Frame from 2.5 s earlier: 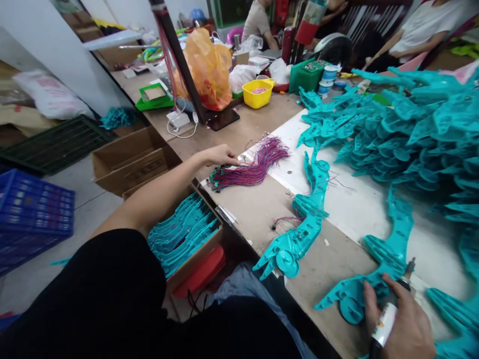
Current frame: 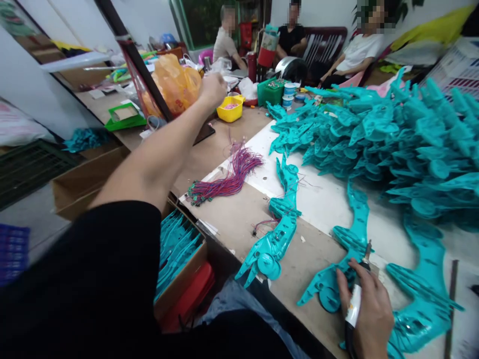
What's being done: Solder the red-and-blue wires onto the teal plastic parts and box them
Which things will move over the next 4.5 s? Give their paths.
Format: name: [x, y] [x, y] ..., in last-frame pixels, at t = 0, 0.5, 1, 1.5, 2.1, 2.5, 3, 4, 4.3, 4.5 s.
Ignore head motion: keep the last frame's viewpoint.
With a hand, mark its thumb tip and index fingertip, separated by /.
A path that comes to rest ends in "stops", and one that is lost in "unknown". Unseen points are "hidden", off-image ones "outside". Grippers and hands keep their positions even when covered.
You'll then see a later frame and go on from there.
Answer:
soldering iron: [356, 297] [356, 298] [353, 299] [387, 321] outside outside [389, 254] [413, 341] outside outside
red-and-blue wire: [229, 130] [236, 107] [232, 102] [227, 97] [342, 103] [460, 268] [347, 243] [354, 248] [362, 241] [364, 242]
left hand: [219, 70]/[224, 75] [225, 50]/[225, 52] [228, 63]/[227, 71] [217, 71]/[214, 73] [310, 99]/[319, 102] [461, 262]/[442, 253] [356, 278]/[336, 268] [333, 266]/[332, 267] [331, 264]/[329, 265] [334, 268]/[330, 268]
right hand: [340, 271]/[352, 259] [344, 274]/[350, 261] [339, 275]/[346, 262] [364, 280]/[373, 268] [412, 265]/outside [468, 316]/outside [371, 239]/[366, 229] [380, 289]/[372, 270] [388, 330]/[382, 319] [381, 326]/[371, 316]

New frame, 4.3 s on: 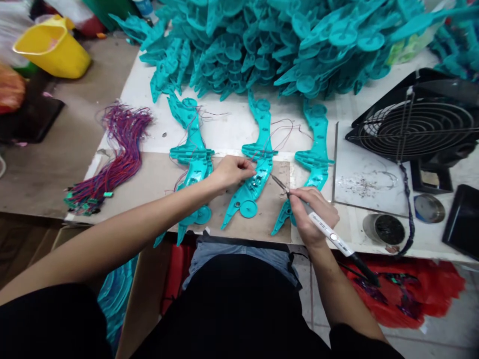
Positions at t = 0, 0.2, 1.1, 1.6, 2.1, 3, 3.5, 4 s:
soldering iron: [322, 224] [318, 226] [310, 227] [313, 227] [319, 229] [302, 235] stops
left hand: [255, 174]/[251, 175] [259, 175]/[254, 177] [258, 176]/[256, 176] [259, 176]/[257, 176] [251, 167]/[251, 163] [248, 184]/[247, 186] stops
right hand: [292, 196]/[287, 191] [289, 196]/[282, 194] [283, 199]/[278, 195] [286, 198]/[281, 194] [292, 200]/[286, 196] [274, 210]/[269, 206] [276, 210]/[270, 204] [278, 208]/[271, 203]

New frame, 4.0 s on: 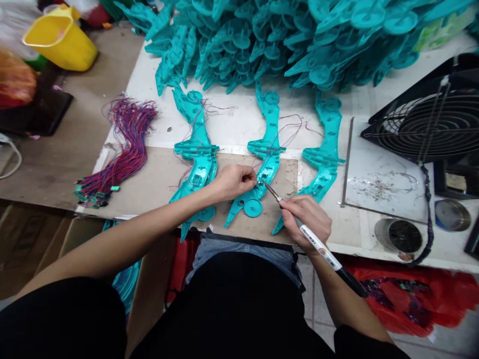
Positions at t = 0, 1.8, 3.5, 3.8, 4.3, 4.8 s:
soldering iron: [311, 237] hidden [283, 210] [286, 214] [290, 211] [290, 216]
red-and-blue wire: hidden hidden outside outside outside [14, 34]
left hand: [252, 182]/[253, 185] [114, 153]/[109, 158] unknown

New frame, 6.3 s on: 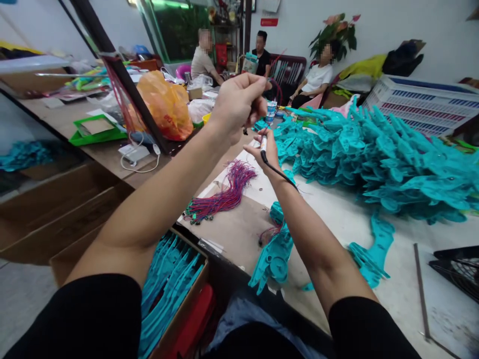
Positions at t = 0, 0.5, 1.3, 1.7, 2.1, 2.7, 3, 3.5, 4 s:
soldering iron: [263, 145] [264, 147] [262, 160] [337, 159] outside outside [390, 266] outside outside
teal plastic part: [368, 262] [368, 262] [368, 262] [368, 262] [368, 262] [368, 262] [366, 279] [381, 292] [381, 292]
red-and-blue wire: [275, 85] [246, 159] [250, 161] [275, 156] [403, 257] [415, 280] [350, 264] [362, 284] [373, 289]
right hand: [243, 146]/[258, 134] [249, 150]/[256, 142] [259, 160]/[256, 152] [307, 151]/[315, 138] [442, 286]/[458, 274] [460, 300]/[472, 284] [379, 249]/[374, 244] outside outside

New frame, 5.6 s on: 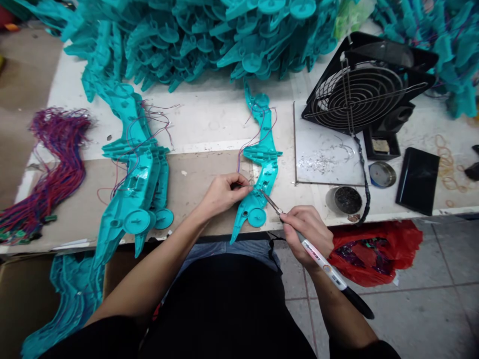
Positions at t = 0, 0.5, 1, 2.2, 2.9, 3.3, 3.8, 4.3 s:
soldering iron: [317, 256] [317, 256] [327, 251] [317, 230] [320, 243] [322, 246] stops
left hand: [253, 188]/[248, 190] [253, 188]/[249, 190] [254, 189]/[249, 190] [262, 181]/[257, 181] stops
right hand: [285, 223]/[278, 217] [286, 222]/[278, 216] [296, 219]/[293, 205] [292, 204]/[293, 187] [293, 212]/[286, 207] stops

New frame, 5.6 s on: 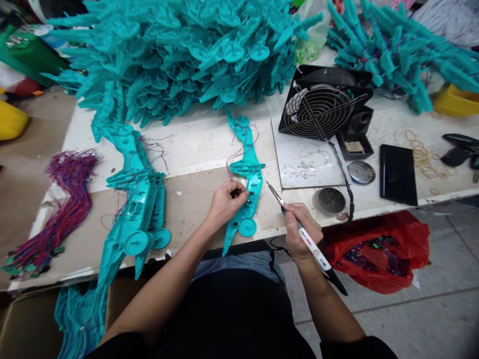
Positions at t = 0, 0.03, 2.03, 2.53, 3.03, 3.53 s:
soldering iron: [308, 241] [309, 242] [102, 245] [22, 328] [53, 315] [43, 307]
teal plastic part: [133, 177] [133, 177] outside outside outside outside
teal plastic part: [248, 168] [248, 168] [68, 146] outside outside outside
stack of teal plastic parts: [146, 183] [146, 183] outside outside outside outside
left hand: [248, 192]/[245, 195] [248, 192]/[245, 194] [56, 256]/[79, 213] outside/[2, 346] [28, 302]/[45, 289] [25, 302]/[40, 288]
right hand: [288, 213]/[282, 205] [289, 213]/[284, 204] [68, 238]/[54, 189] [7, 336]/outside [37, 327]/outside [30, 322]/outside

